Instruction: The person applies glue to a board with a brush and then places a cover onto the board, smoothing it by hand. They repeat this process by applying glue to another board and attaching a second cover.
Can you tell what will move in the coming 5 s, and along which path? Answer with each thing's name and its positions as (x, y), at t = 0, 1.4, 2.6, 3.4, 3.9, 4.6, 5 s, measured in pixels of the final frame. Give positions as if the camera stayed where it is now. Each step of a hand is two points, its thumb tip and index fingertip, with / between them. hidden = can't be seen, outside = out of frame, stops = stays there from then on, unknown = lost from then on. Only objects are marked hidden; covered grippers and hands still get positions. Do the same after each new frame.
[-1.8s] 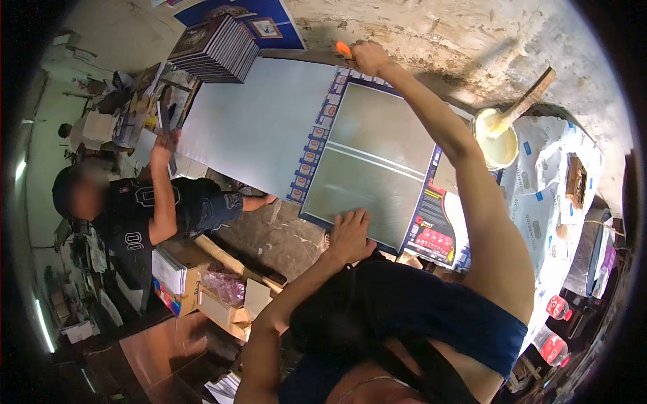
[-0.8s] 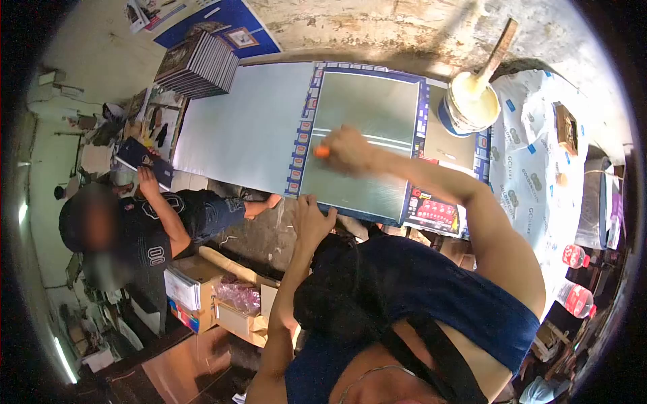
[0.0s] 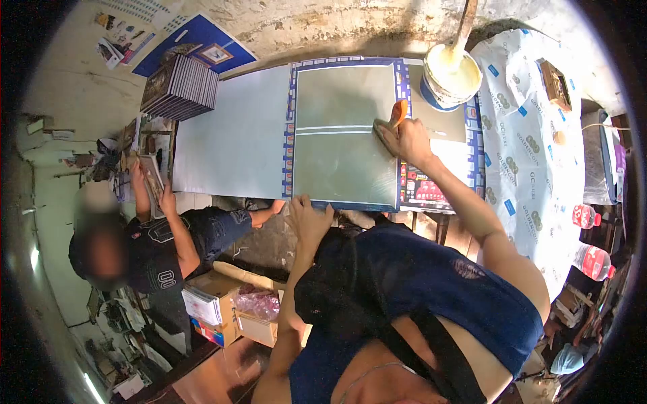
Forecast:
wide glue brush with orange-tipped handle: (392, 127) (383, 65) (297, 86) (513, 279) (461, 300) (453, 336) (492, 295)
blue-edged hard book cover with grey boards: (346, 130) (346, 130) (346, 130) (335, 131) (331, 131) (256, 136) (246, 152)
left hand: (327, 207)/(305, 196) (328, 208)/(307, 196) (327, 206)/(307, 197) (294, 119)/(295, 124) (304, 124)/(294, 117) (234, 135)/(235, 135) (237, 131)/(228, 128)
right hand: (375, 130)/(387, 134) (372, 68)/(382, 69) (285, 88)/(299, 87) (520, 276)/(517, 275) (468, 299)/(469, 293) (459, 338)/(465, 330) (486, 301)/(498, 291)

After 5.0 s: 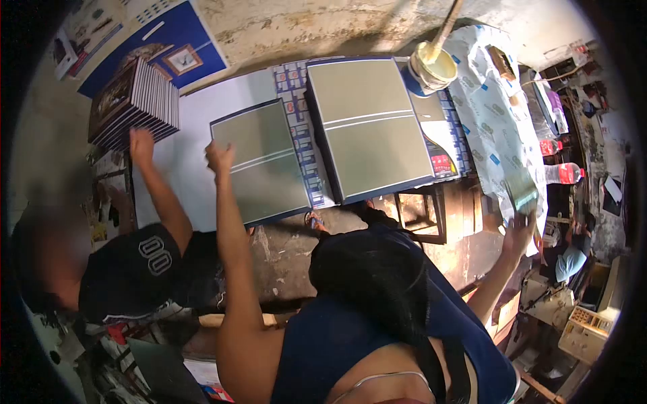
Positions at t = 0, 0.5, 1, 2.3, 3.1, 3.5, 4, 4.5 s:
wide glue brush with orange-tipped handle: (528, 210) (506, 75) (446, 55) (424, 30) (489, 62) (446, 53) (454, 43) (453, 37)
blue-edged hard book cover with grey boards: (262, 161) (165, 154) stops
left hand: (234, 143)/(217, 142) (347, 156)/(339, 99) (356, 185)/(334, 171) (347, 193)/(326, 186) (361, 189)/(338, 166) (309, 247)/(291, 248) (349, 279)/(342, 284) (335, 227)/(319, 226)
right hand: (528, 215)/(528, 207) (507, 72)/(501, 70) (447, 49)/(449, 54) (428, 39)/(422, 30) (492, 59)/(487, 58) (444, 50)/(447, 54) (450, 37)/(454, 46) (447, 33)/(449, 37)

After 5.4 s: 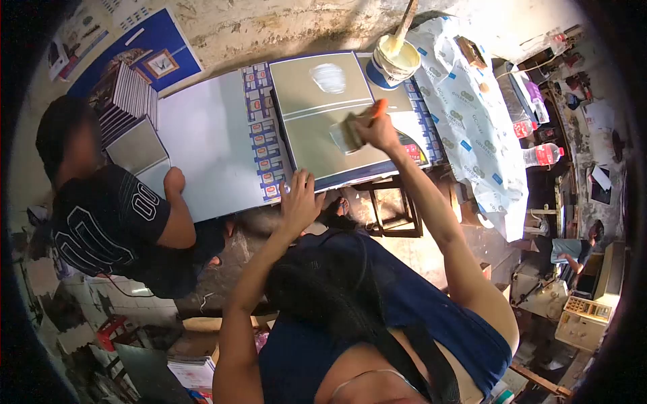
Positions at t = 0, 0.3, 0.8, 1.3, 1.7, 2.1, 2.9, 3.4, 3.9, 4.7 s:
wide glue brush with orange-tipped handle: (362, 123) (369, 138) (456, 111) (402, 61) (365, 117) (362, 40) (336, 35) (303, 24) (278, 54) (304, 97)
left hand: (322, 195)/(311, 176) (319, 195)/(311, 175) (320, 192)/(312, 170) (340, 189)/(327, 170) (343, 190)/(328, 170) (344, 191)/(328, 169) (345, 190)/(328, 169) (339, 192)/(327, 170) stops
right hand: (356, 124)/(364, 121) (362, 134)/(369, 136) (457, 109)/(455, 107) (403, 56)/(399, 61) (365, 109)/(361, 109) (356, 40)/(355, 35) (335, 40)/(339, 38) (305, 29)/(305, 26) (281, 56)/(278, 55) (309, 110)/(304, 101)

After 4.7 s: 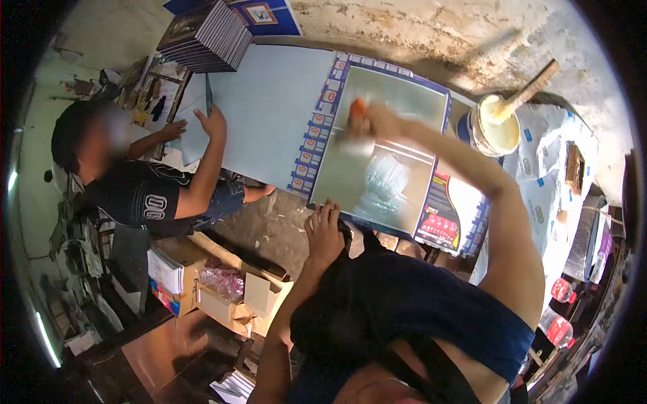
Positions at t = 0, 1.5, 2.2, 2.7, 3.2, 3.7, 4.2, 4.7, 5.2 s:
wide glue brush with orange-tipped handle: (357, 123) (412, 187) (417, 223) (424, 159) (455, 91) (411, 44) (342, 160) (346, 182) (431, 193)
right hand: (351, 141)/(357, 126) (404, 190)/(412, 191) (409, 218)/(414, 216) (423, 165)/(427, 162) (451, 96)/(451, 91) (396, 52)/(402, 53) (341, 169)/(338, 159) (353, 185)/(348, 174) (432, 187)/(435, 198)

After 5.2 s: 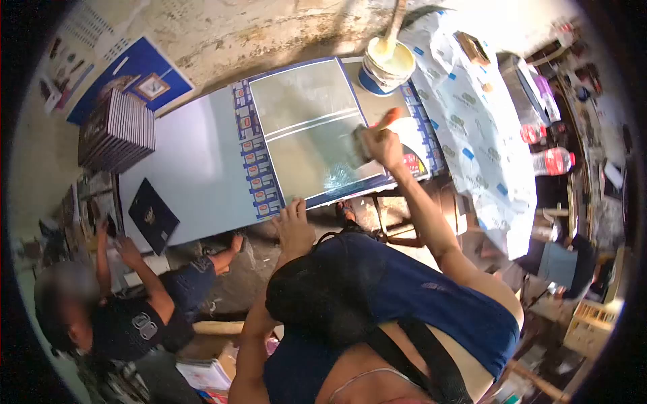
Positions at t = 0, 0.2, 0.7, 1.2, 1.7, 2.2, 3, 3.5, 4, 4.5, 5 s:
wide glue brush with orange-tipped handle: (373, 133) (399, 155) (456, 205) (272, 172) (287, 162) (307, 160) (277, 201) (266, 222) (286, 240) (296, 241) (345, 235)
left hand: (305, 223)/(301, 200) (305, 222)/(301, 200) (267, 96)/(273, 93) (300, 71)/(294, 75) (302, 75)/(293, 77) (306, 83)/(287, 78) (307, 91)/(288, 89) unknown
right hand: (371, 127)/(379, 136) (392, 148)/(399, 159) (456, 197)/(458, 193) (276, 167)/(268, 161) (286, 167)/(279, 160) (311, 166)/(301, 151) (285, 209)/(276, 200) (274, 221)/(260, 212) (289, 235)/(280, 229) (304, 240)/(293, 230) (346, 237)/(339, 230)

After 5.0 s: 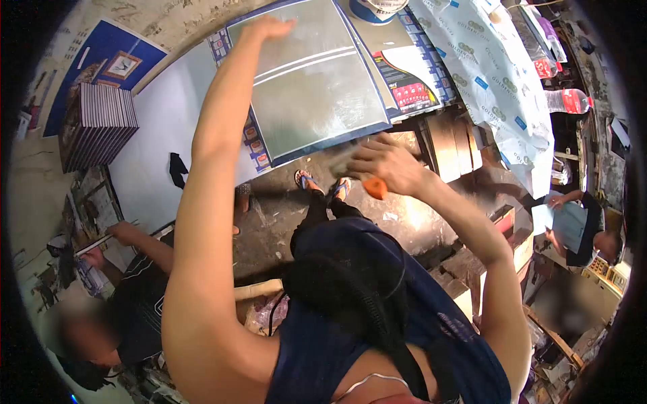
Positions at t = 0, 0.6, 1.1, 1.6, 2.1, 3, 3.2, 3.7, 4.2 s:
wide glue brush with orange-tipped handle: (362, 174) (377, 136) (370, 121) (381, 56) outside (322, 51) (416, 51) (477, 56) (508, 165)
blue-edged hard book cover with grey boards: (306, 66) (306, 66) (306, 66) (306, 66) (306, 66) (306, 66) (306, 66) (297, 71) (214, 146)
right hand: (364, 176)/(354, 168) (364, 129)/(375, 142) (357, 116)/(367, 128) (378, 64)/(376, 56) outside (332, 53)/(328, 54) (422, 51)/(419, 49) (479, 55)/(476, 49) (510, 161)/(509, 161)

